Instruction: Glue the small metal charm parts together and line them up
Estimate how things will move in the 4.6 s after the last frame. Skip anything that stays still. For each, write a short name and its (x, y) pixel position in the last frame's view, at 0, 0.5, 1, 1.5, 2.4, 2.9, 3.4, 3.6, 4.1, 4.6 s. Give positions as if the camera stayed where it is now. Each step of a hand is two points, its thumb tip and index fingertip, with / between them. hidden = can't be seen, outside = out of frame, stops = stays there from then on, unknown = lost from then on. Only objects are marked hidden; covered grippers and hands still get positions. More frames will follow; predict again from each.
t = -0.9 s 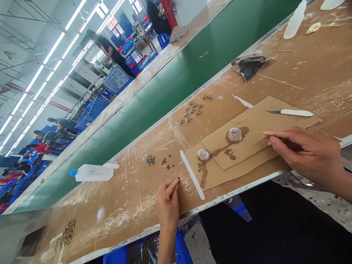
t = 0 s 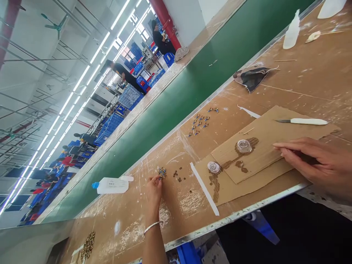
gold and blue metal charm: hidden (158, 177) (154, 180) (190, 180) (238, 138) (239, 138) (243, 136) (244, 136) (214, 154) (190, 189)
left hand: (161, 176)/(158, 176) (162, 178)/(160, 177) (154, 179)/(156, 182) (189, 181)/(185, 180) (242, 138)/(229, 138) (242, 137)/(231, 138) (245, 136)/(237, 137) (246, 136)/(238, 138) (215, 153)/(206, 154) (189, 189)/(185, 192)
right hand: (285, 151)/(277, 148) (288, 152)/(278, 148) (289, 151)/(276, 148) (291, 146)/(278, 143) (295, 141)/(283, 140) (293, 140)/(285, 143) (294, 139)/(285, 143) (294, 140)/(285, 142) (300, 140)/(289, 139) (287, 146)/(279, 141)

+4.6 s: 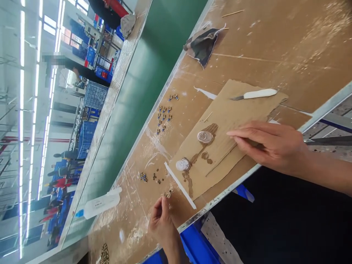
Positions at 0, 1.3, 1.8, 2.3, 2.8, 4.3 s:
gold and blue metal charm: (167, 195) (169, 192) (170, 192) (170, 192) (170, 190) (212, 230)
small dark flat metal piece: (171, 191) (171, 191) (171, 191) (170, 191) (170, 189) (212, 224)
left hand: (165, 197)/(164, 198) (167, 195)/(165, 196) (167, 195)/(166, 196) (168, 195)/(168, 196) (168, 192)/(168, 195) (212, 241)/(213, 237)
right hand: (238, 137)/(229, 135) (241, 138)/(227, 139) (240, 138)/(228, 138) (238, 137)/(228, 136) (239, 136)/(227, 138) (221, 232)/(214, 228)

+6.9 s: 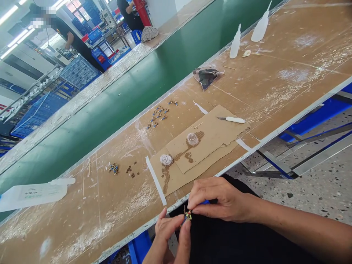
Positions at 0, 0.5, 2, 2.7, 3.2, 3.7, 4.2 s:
gold and blue metal charm: (188, 215) (190, 216) (188, 213) (142, 146) (143, 125) stops
right hand: (195, 213)/(190, 212) (197, 215)/(192, 215) (195, 214)/(191, 211) (220, 143)/(213, 141) (214, 142)/(208, 139) (216, 142)/(211, 140) (215, 144)/(212, 141)

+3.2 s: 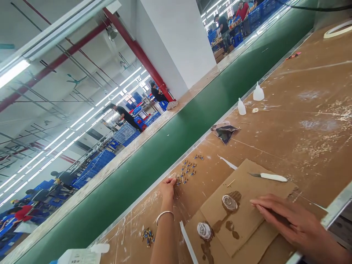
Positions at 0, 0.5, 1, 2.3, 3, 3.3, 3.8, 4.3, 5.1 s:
gold and blue metal charm: hidden hidden hidden hidden hidden hidden (145, 237) (147, 263) (198, 244)
left hand: (174, 176)/(173, 176) (161, 230)/(161, 233) (179, 259)/(177, 251) outside outside (144, 245)/(146, 241) (148, 237)/(146, 237) (144, 263)/(143, 259) (196, 246)/(191, 243)
right hand: (260, 210)/(251, 205) (263, 212)/(255, 207) (263, 214)/(257, 208) (260, 212)/(255, 207) (259, 215)/(255, 209) (259, 216)/(256, 208) (258, 215)/(254, 210) (261, 212)/(254, 209) (267, 205)/(258, 202)

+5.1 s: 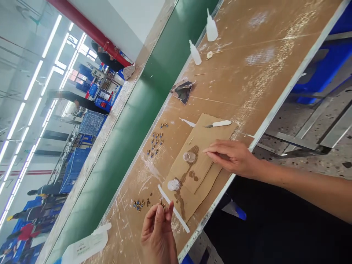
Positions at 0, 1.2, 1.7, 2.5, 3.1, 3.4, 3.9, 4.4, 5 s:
gold and blue metal charm: (162, 205) (185, 154) (185, 154) (181, 158) (158, 222) (163, 224) (164, 222) stops
left hand: (159, 208)/(158, 206) (184, 155)/(181, 157) (184, 156)/(180, 156) (181, 159)/(174, 160) (157, 225)/(154, 227) (160, 227)/(160, 230) (162, 226)/(162, 228) (162, 224)/(162, 227) (163, 222)/(162, 226)
right hand: (210, 154)/(204, 154) (212, 148)/(207, 150) (212, 147)/(209, 151) (215, 146)/(209, 149) (211, 154)/(207, 154) (209, 156)/(203, 157) (209, 158)/(202, 157) (211, 156)/(203, 157) (211, 156)/(203, 156)

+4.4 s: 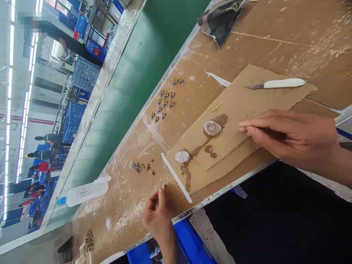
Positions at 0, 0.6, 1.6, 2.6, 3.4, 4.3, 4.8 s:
gold and blue metal charm: (163, 188) (164, 186) (164, 185) (183, 209) (215, 225) (208, 227) (204, 226)
small dark flat metal piece: (164, 186) (165, 186) (165, 185) (183, 208) (215, 221) (208, 223) (205, 222)
left hand: (162, 190)/(160, 192) (162, 188)/(160, 190) (163, 187)/(161, 189) (183, 221)/(177, 217) (210, 245)/(211, 227) (201, 235)/(211, 244) unknown
right hand: (254, 128)/(240, 127) (253, 128)/(239, 127) (255, 128)/(239, 125) (245, 175)/(234, 175) (226, 229)/(220, 223) (244, 204)/(234, 206) (245, 205)/(233, 208)

